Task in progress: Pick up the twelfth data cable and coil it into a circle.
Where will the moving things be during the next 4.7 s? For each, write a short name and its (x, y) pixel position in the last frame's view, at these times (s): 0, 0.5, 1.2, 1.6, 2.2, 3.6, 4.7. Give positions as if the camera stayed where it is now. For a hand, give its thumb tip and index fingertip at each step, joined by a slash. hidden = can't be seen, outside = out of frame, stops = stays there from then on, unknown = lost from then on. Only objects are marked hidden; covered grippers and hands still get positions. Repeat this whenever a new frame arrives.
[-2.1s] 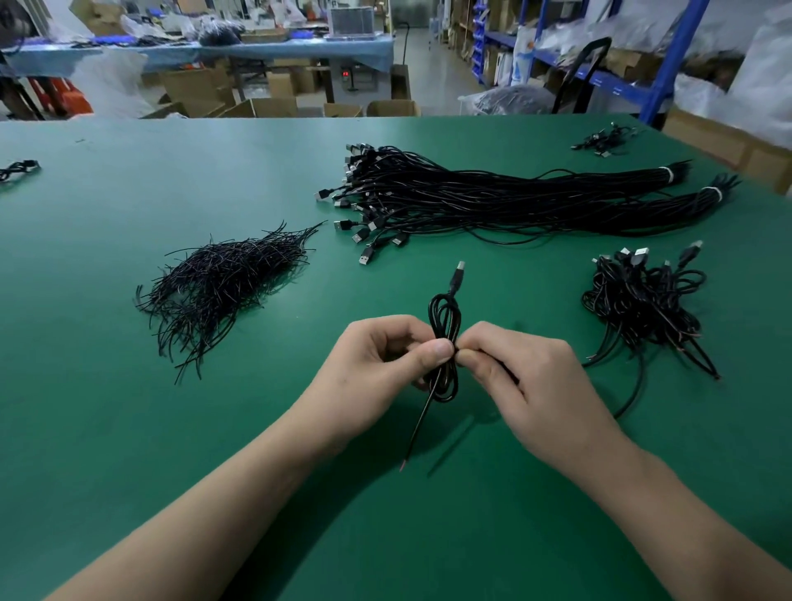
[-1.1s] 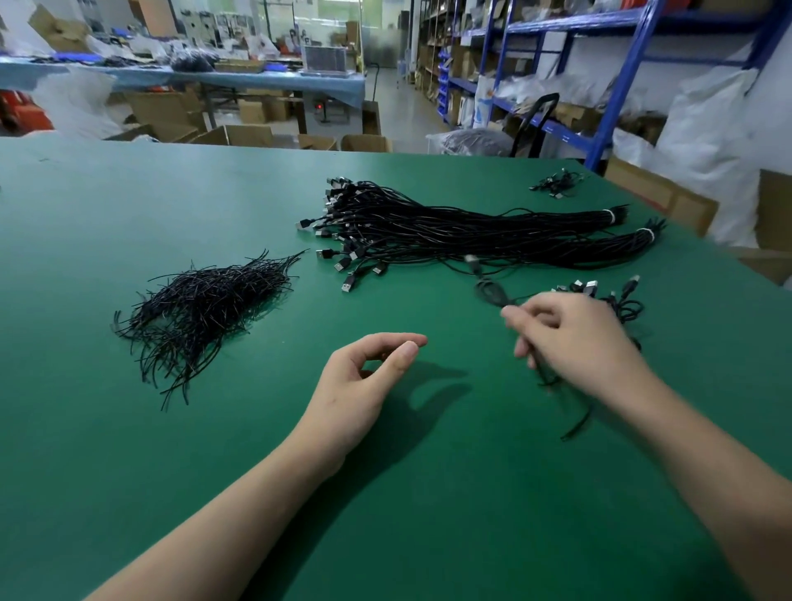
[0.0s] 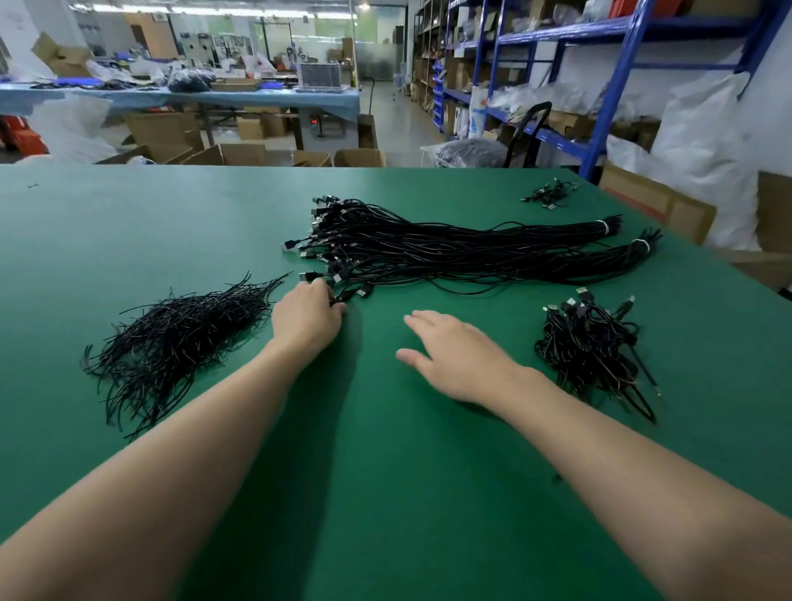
black USB data cable: hidden (351, 266) (369, 307) (405, 326) (376, 370) (423, 400) (451, 378)
left hand: (341, 301)/(324, 296) (328, 270)/(342, 284) (330, 328)/(333, 342) (359, 367)/(378, 321) (374, 343)/(384, 346) (417, 401)/(415, 405) (428, 420)/(442, 412)
right hand: (399, 346)/(407, 311) (341, 301)/(360, 267) (381, 276)/(346, 277) (381, 325)/(361, 346) (381, 401)/(360, 440) (423, 362)/(416, 396) (441, 328)/(415, 352)

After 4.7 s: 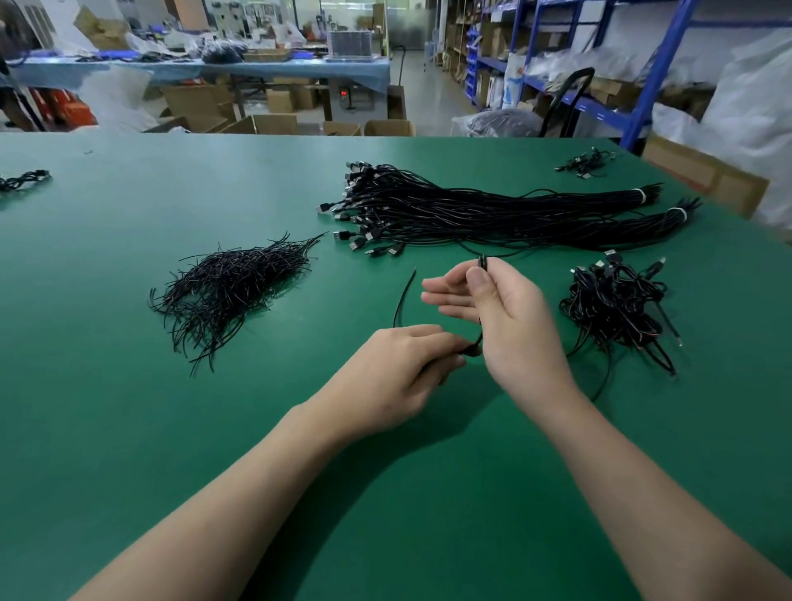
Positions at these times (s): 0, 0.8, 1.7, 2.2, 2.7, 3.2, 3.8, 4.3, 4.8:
black USB data cable: (480, 316) (485, 320) (454, 355) (471, 368) (468, 372) (465, 379) (473, 371) (447, 366) (474, 352)
left hand: (457, 353)/(470, 348) (438, 313)/(458, 319) (454, 361)/(441, 359) (448, 344)/(455, 337) (441, 347)/(443, 345) (438, 343)/(440, 348) (443, 333)/(442, 337) (452, 365)/(449, 361) (460, 343)/(429, 375)
right hand: (474, 270)/(449, 290) (477, 288)/(454, 303) (445, 339)/(454, 383) (460, 350)/(461, 388) (451, 349)/(451, 384) (461, 343)/(432, 370) (469, 349)/(457, 392) (449, 366)/(461, 370) (447, 365)/(467, 374)

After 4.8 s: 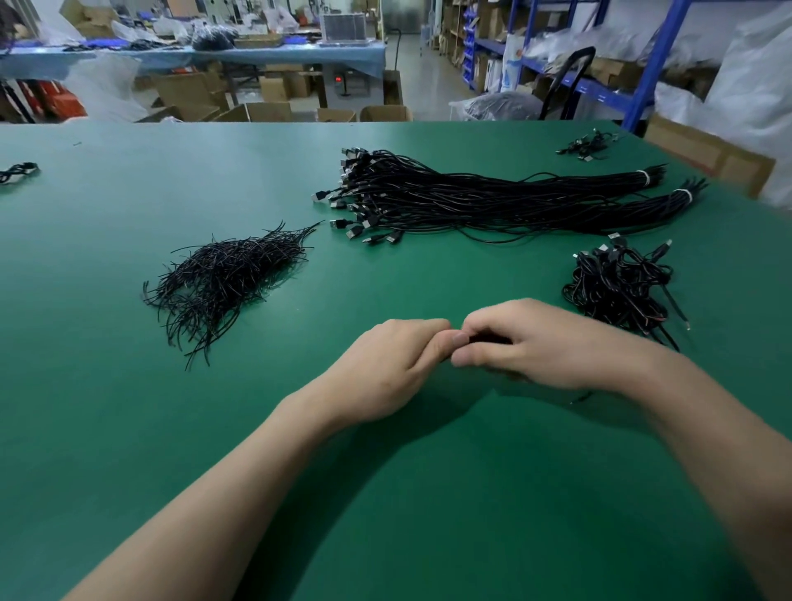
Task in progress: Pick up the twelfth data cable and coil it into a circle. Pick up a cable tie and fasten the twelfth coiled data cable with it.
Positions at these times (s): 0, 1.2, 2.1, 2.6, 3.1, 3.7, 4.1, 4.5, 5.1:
black USB data cable: (475, 340) (461, 323) (456, 327) (459, 321) (461, 319) (455, 331) (451, 325) stops
black twist cable tie: hidden hidden hidden (209, 249) (444, 309) (449, 307) (442, 308) (441, 309) (446, 318)
left hand: (461, 330)/(430, 364) (311, 290)/(309, 287) (228, 311)/(230, 286) (199, 251)/(208, 231) (436, 321)/(441, 308) (431, 324)/(446, 316) (430, 315)/(439, 310) (423, 321)/(438, 306) (440, 329)/(448, 315)
right hand: (448, 354)/(468, 362) (459, 305)/(450, 331) (452, 309)/(440, 335) (455, 299)/(441, 329) (456, 306)/(446, 323) (447, 318)/(449, 345) (445, 312)/(434, 340) (450, 312)/(432, 335) (449, 318)/(433, 336)

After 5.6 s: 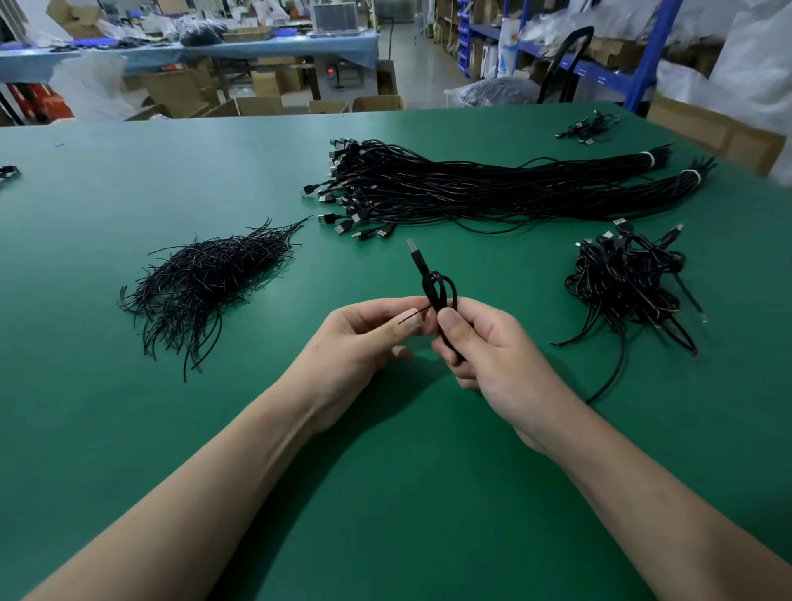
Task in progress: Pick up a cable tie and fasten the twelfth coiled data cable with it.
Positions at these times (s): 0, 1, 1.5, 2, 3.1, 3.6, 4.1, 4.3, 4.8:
black USB data cable: (445, 317) (432, 329) (439, 328) (433, 330) (421, 329) (424, 341) (428, 338) (428, 338) (455, 340)
black twist cable tie: (428, 309) (440, 325) (454, 324) (443, 319) (437, 317) (439, 330) stops
left hand: (421, 317)/(436, 303) (421, 338)/(422, 306) (440, 339)/(441, 306) (437, 332)/(444, 304) (429, 329)/(435, 307) (430, 340)/(444, 314) (444, 341)/(444, 328) (442, 343)/(443, 313) (442, 328)/(455, 299)
right hand: (440, 310)/(420, 333) (429, 329)/(419, 346) (431, 342)/(421, 359) (440, 340)/(419, 356) (440, 326)/(439, 298) (433, 336)/(440, 324) (442, 327)/(444, 334) (445, 330)/(446, 340) (445, 334)/(426, 345)

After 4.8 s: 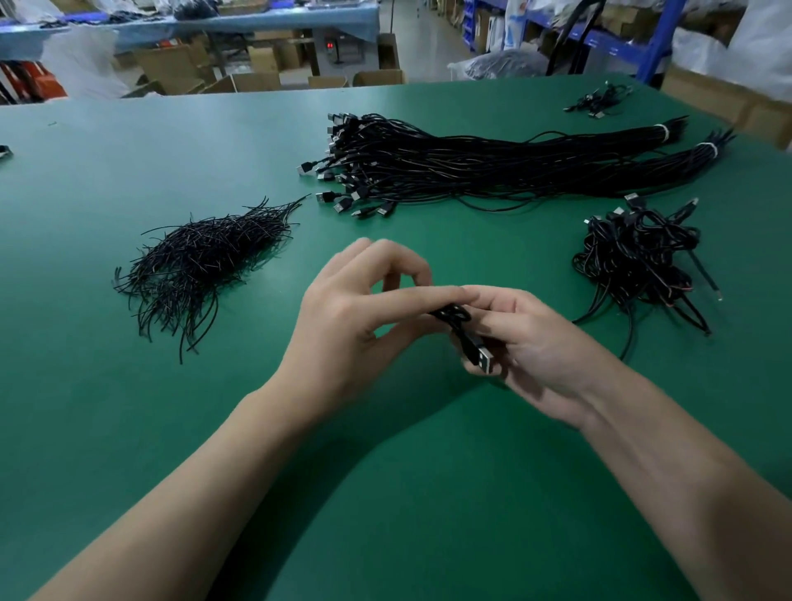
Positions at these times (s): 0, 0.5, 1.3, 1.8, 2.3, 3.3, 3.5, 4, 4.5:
black USB data cable: (455, 320) (431, 308) (434, 307) (450, 279) (432, 299) (432, 304) (449, 304) (422, 311) (434, 310)
black twist cable tie: (441, 307) (441, 303) (441, 302) (453, 284) (441, 304) (442, 307) (438, 307) (431, 306) (444, 309)
left hand: (442, 307)/(456, 277) (437, 298)/(437, 306) (433, 296)/(441, 315) (418, 271)/(425, 286) (434, 303)/(431, 303) (436, 300)/(422, 312) (441, 299)/(422, 297) (424, 292)/(421, 327) (438, 303)/(426, 319)
right hand: (445, 314)/(426, 326) (448, 296)/(448, 312) (450, 295)/(453, 307) (456, 287)/(453, 300) (445, 297)/(448, 313) (444, 300)/(449, 318) (450, 321)/(441, 325) (434, 315)/(439, 309) (447, 311)/(446, 324)

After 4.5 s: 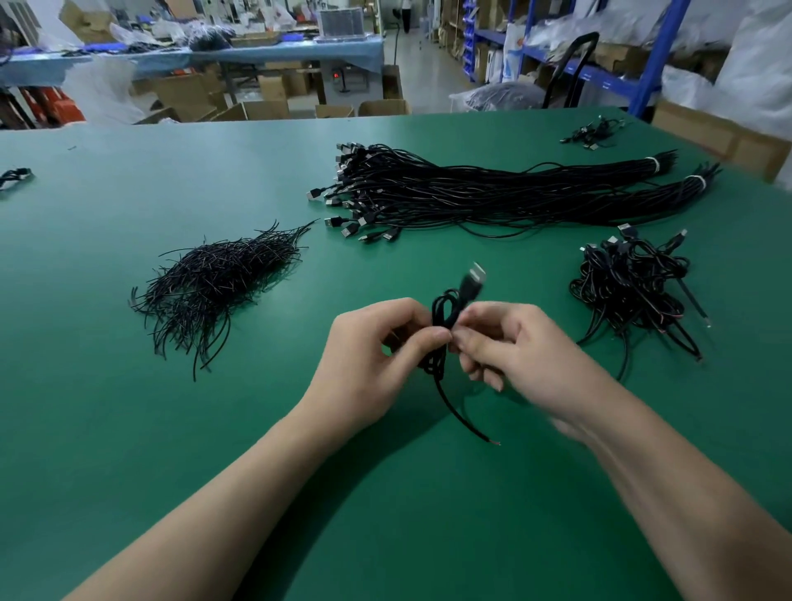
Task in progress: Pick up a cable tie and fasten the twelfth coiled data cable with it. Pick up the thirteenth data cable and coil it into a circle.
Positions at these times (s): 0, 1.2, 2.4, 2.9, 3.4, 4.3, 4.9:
black USB data cable: (441, 333) (685, 251) (694, 255) stops
black USB data cable: hidden hidden (458, 248) (456, 245) (385, 254) (437, 254) (475, 265)
left hand: (444, 326)/(432, 341) (384, 241)/(372, 223) (411, 282)/(420, 290) (398, 283)/(407, 250) (377, 188)/(396, 183) (404, 264)/(400, 274) (458, 305)/(453, 306)
right hand: (452, 334)/(452, 346) (679, 247)/(745, 276) (480, 215)/(433, 232) (434, 219)/(407, 223) (375, 278)/(362, 304) (423, 229)/(402, 248) (465, 222)/(434, 239)

